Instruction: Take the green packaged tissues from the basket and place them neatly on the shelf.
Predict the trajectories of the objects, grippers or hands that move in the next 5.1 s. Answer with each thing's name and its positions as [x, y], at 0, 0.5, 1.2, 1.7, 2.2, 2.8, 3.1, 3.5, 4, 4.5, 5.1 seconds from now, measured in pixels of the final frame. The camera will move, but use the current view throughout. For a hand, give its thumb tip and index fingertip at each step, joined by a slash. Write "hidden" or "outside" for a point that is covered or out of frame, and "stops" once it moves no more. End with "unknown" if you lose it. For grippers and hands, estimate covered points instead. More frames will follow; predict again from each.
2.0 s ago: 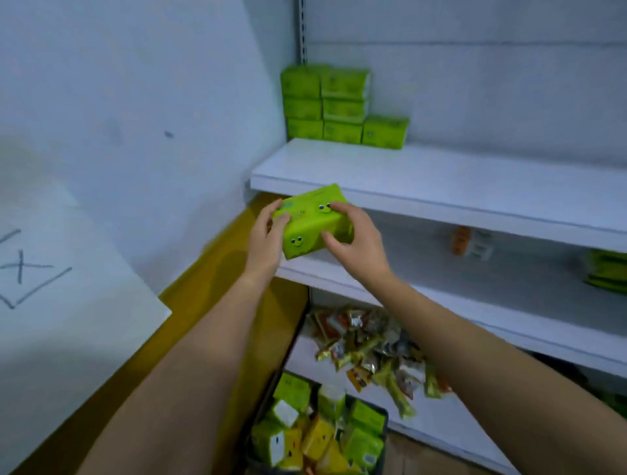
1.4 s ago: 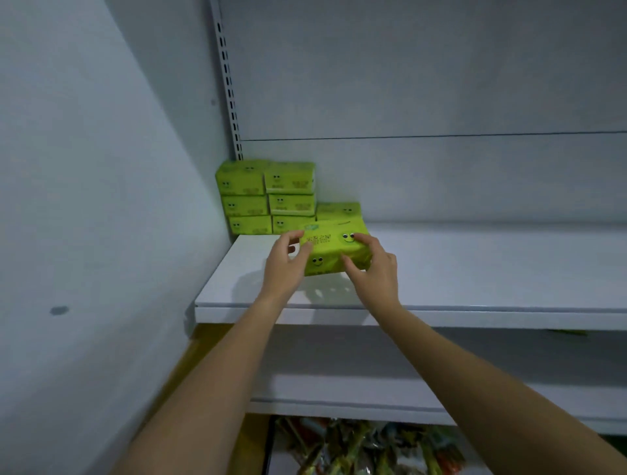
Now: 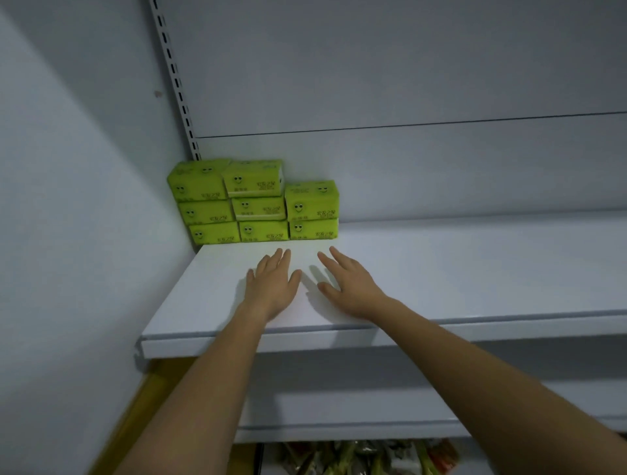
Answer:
green tissue pack: outside outside outside outside outside [248, 450] [279, 284] [307, 189] [307, 176] stops
left hand: [296, 268]/[285, 246] outside/[224, 448] outside outside outside [181, 464]/[182, 457] [245, 288]/[233, 271] [280, 201]/[273, 199] [300, 192]/[288, 172] [295, 233]/[284, 210] [264, 451]/[242, 416]
right hand: [319, 280]/[320, 249] outside/[261, 449] outside outside outside [278, 470]/[285, 422] [310, 305]/[315, 254] [325, 210]/[328, 191] [325, 188]/[333, 169] [311, 238]/[316, 206] outside/[292, 418]

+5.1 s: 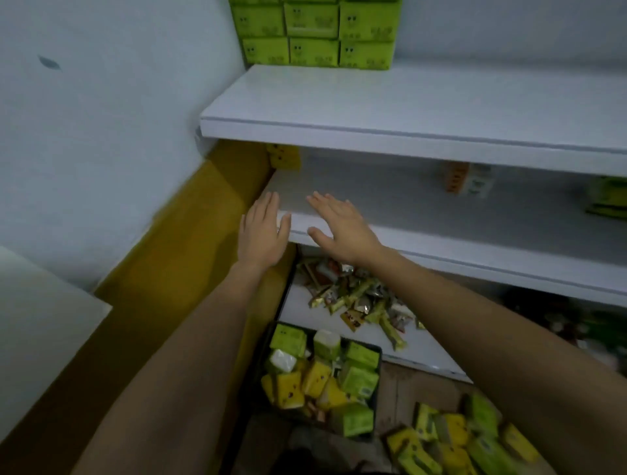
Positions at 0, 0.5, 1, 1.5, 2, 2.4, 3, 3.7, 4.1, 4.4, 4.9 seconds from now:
green tissue pack: [353, 419] [353, 419] [354, 422] [349, 418] [332, 296] [322, 184] [383, 89] [432, 61] [426, 50] [428, 47] [424, 59]
left hand: [285, 214]/[273, 193] [326, 343]/[317, 331] [339, 427]/[334, 420] [336, 411]/[333, 404] [310, 294]/[315, 278] [291, 179]/[282, 156] [354, 76]/[353, 79] [402, 97]/[408, 78] [414, 72]/[407, 45] [412, 76]/[400, 55] [348, 110]/[338, 86]
right hand: [308, 227]/[308, 193] [347, 367]/[353, 349] [360, 419]/[368, 406] [351, 421]/[363, 410] [340, 311]/[348, 283] [335, 203]/[342, 169] [391, 106]/[408, 76] [452, 72]/[461, 52] [435, 79]/[445, 58] [434, 81]/[443, 57] [384, 123]/[387, 105]

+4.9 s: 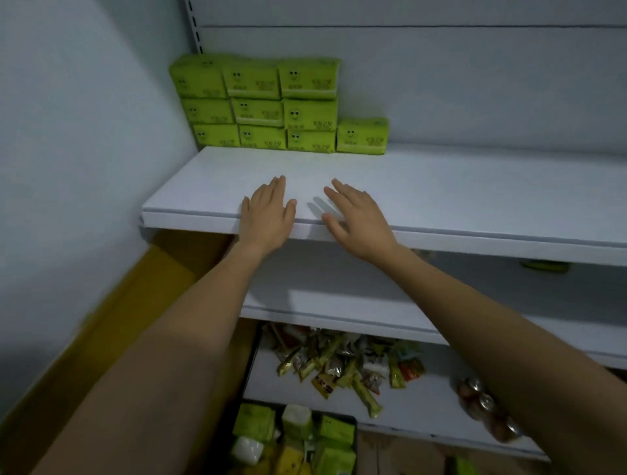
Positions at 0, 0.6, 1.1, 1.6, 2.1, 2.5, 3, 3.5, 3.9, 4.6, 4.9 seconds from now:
green tissue pack: [335, 460] [333, 462] [331, 464] [334, 473] [278, 465] [185, 318] [256, 145] [376, 110] [365, 108] stops
left hand: [290, 199]/[280, 175] [214, 420]/[205, 399] [319, 469]/[312, 456] outside/[309, 465] [249, 449]/[253, 448] [151, 325]/[155, 307] [223, 136]/[220, 113] [363, 116]/[350, 84] [361, 124]/[347, 95] [341, 146]/[333, 129] [275, 176]/[264, 157]
right hand: [324, 215]/[328, 194] [257, 427]/[262, 401] [337, 468]/[340, 453] [337, 473]/[348, 456] [286, 444]/[300, 440] [184, 323]/[196, 305] [259, 166]/[272, 132] [384, 130]/[393, 108] [377, 133]/[386, 112] [367, 154]/[374, 130] [300, 193]/[306, 165]

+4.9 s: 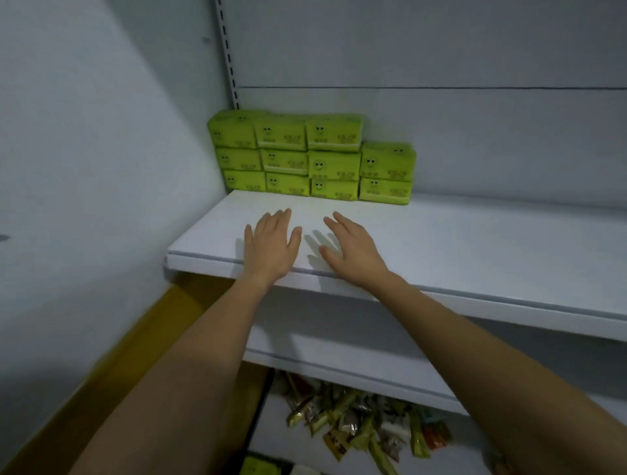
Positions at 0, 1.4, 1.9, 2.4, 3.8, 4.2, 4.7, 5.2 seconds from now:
green tissue pack: hidden outside outside outside [362, 197] [398, 135] [391, 132] [388, 137]
left hand: [294, 225]/[285, 206] outside outside outside [339, 195]/[324, 183] [375, 149]/[369, 143] [385, 161]/[373, 144] [278, 238]/[266, 214]
right hand: [318, 243]/[326, 216] outside outside outside [379, 216]/[386, 194] [414, 153]/[420, 134] [402, 162]/[412, 137] [293, 268]/[296, 246]

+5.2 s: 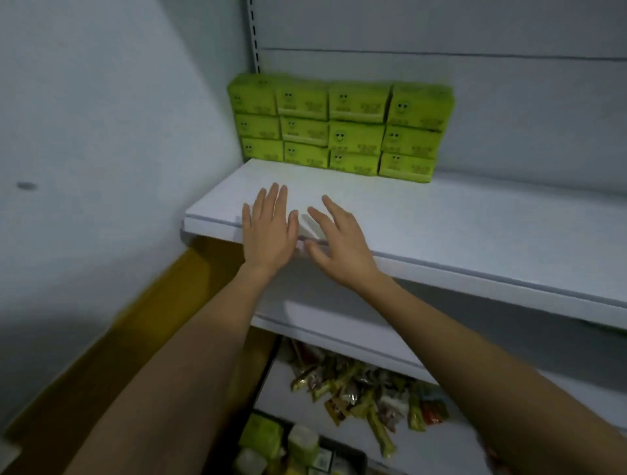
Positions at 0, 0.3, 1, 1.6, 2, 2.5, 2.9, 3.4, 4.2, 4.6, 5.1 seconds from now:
green tissue pack: [303, 443] [303, 443] [303, 443] [281, 467] [237, 436] [221, 276] [372, 200] [462, 191] [458, 169] [455, 173] [455, 173]
left hand: [292, 210]/[282, 186] [213, 344]/[200, 320] [289, 451]/[278, 435] [274, 468]/outside [235, 437]/[206, 424] [186, 256]/[180, 271] [348, 184]/[341, 188] [439, 191]/[434, 179] [433, 186]/[428, 180] [350, 201]/[341, 186] [182, 360]/[175, 343]
right hand: [306, 241]/[310, 220] [234, 368]/[242, 335] [303, 455]/[310, 433] outside/[294, 465] [239, 456]/[254, 414] [225, 301]/[243, 247] [379, 210]/[400, 166] [476, 199]/[492, 175] [477, 182]/[492, 166] [374, 209]/[377, 182] [207, 370]/[209, 336]

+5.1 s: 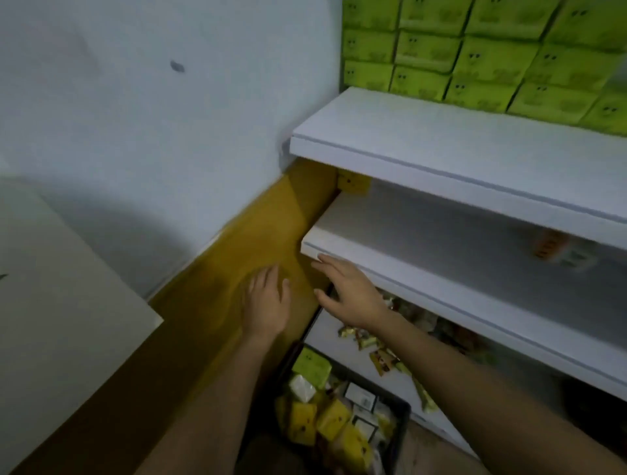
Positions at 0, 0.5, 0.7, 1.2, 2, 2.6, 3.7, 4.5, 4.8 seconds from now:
green tissue pack: [312, 366] [312, 366] [312, 366] [316, 372] [299, 234] [529, 96] outside hidden hidden
left hand: [283, 278]/[274, 262] [295, 378]/[285, 376] [299, 381]/[294, 369] [307, 371]/[302, 362] [280, 237]/[270, 221] [524, 85]/[493, 78] [625, 108]/[603, 92] [284, 318]/[272, 303] [294, 387]/[285, 382]
right hand: [312, 289]/[311, 260] [321, 394]/[324, 377] [316, 390]/[321, 376] [315, 384]/[324, 367] [303, 255]/[312, 216] [550, 112]/[574, 72] outside [312, 311]/[314, 283] [318, 400]/[320, 382]

